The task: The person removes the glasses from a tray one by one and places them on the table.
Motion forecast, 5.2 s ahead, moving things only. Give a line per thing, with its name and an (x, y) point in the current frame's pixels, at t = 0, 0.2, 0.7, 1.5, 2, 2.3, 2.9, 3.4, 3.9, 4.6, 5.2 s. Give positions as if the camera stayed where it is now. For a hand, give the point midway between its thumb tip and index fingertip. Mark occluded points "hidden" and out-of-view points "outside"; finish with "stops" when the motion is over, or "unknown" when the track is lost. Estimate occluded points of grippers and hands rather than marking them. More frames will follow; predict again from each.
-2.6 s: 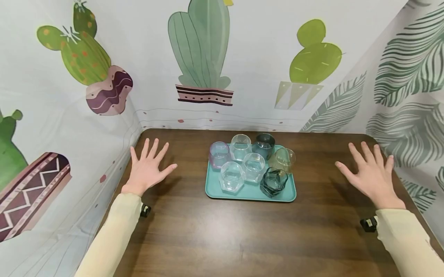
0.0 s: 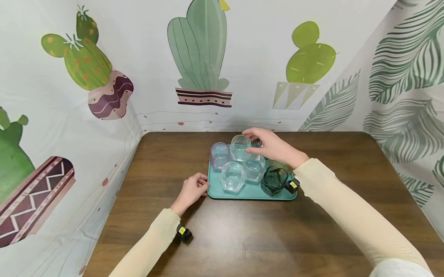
purple glass: (220, 156) (220, 156) (220, 156) (220, 156) (220, 156) (220, 156) (216, 147) (215, 140) (229, 131) (266, 125) (290, 123)
right hand: (245, 143) (240, 143) (227, 144) (220, 151) (219, 153) (220, 154) (214, 144) (215, 137) (229, 126) (268, 119) (294, 117)

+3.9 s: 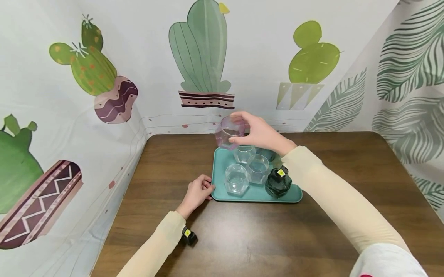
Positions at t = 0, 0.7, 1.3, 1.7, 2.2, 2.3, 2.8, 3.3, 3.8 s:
purple glass: (231, 132) (269, 126) (293, 124) (304, 126) (309, 131) (310, 131) (314, 134) stops
right hand: (231, 128) (271, 121) (297, 118) (307, 122) (313, 126) (314, 127) stops

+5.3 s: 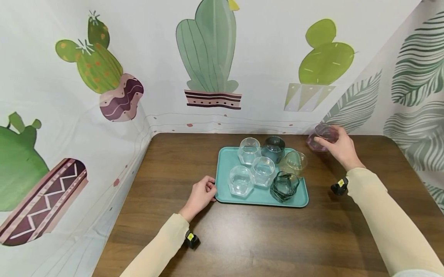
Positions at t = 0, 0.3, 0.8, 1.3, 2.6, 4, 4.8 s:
right hand: (327, 131) (332, 131) (339, 128) (325, 128) (280, 133) (248, 145) (250, 148)

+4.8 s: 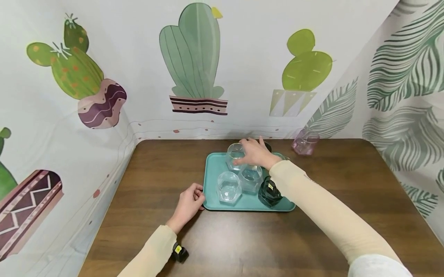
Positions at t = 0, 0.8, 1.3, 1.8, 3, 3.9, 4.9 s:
clear glass: (237, 156) (235, 150) (239, 140) (247, 135) (291, 143) (325, 153) (340, 151)
right hand: (237, 152) (236, 145) (241, 136) (249, 130) (295, 137) (331, 148) (348, 144)

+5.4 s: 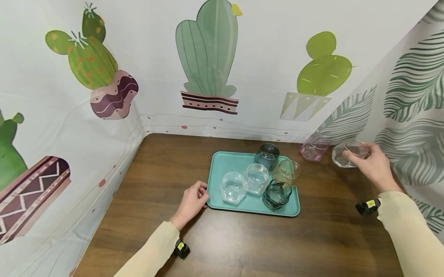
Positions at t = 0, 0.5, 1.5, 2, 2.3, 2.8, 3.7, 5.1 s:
clear glass: (349, 154) (344, 151) stops
right hand: (358, 148) (352, 145) (349, 145) (356, 144) (363, 144) (351, 144) (308, 146) (269, 150)

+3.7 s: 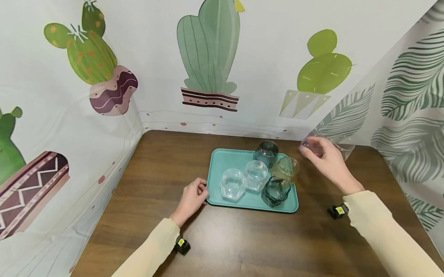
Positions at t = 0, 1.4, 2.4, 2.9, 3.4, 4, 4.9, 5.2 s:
dark gray glass: (266, 153) (267, 153) (268, 149) (270, 141) (281, 136) (306, 140) (338, 151) (346, 155)
right hand: (307, 144) (269, 147) (269, 145) (270, 136) (282, 131) (309, 133) (343, 146) (352, 151)

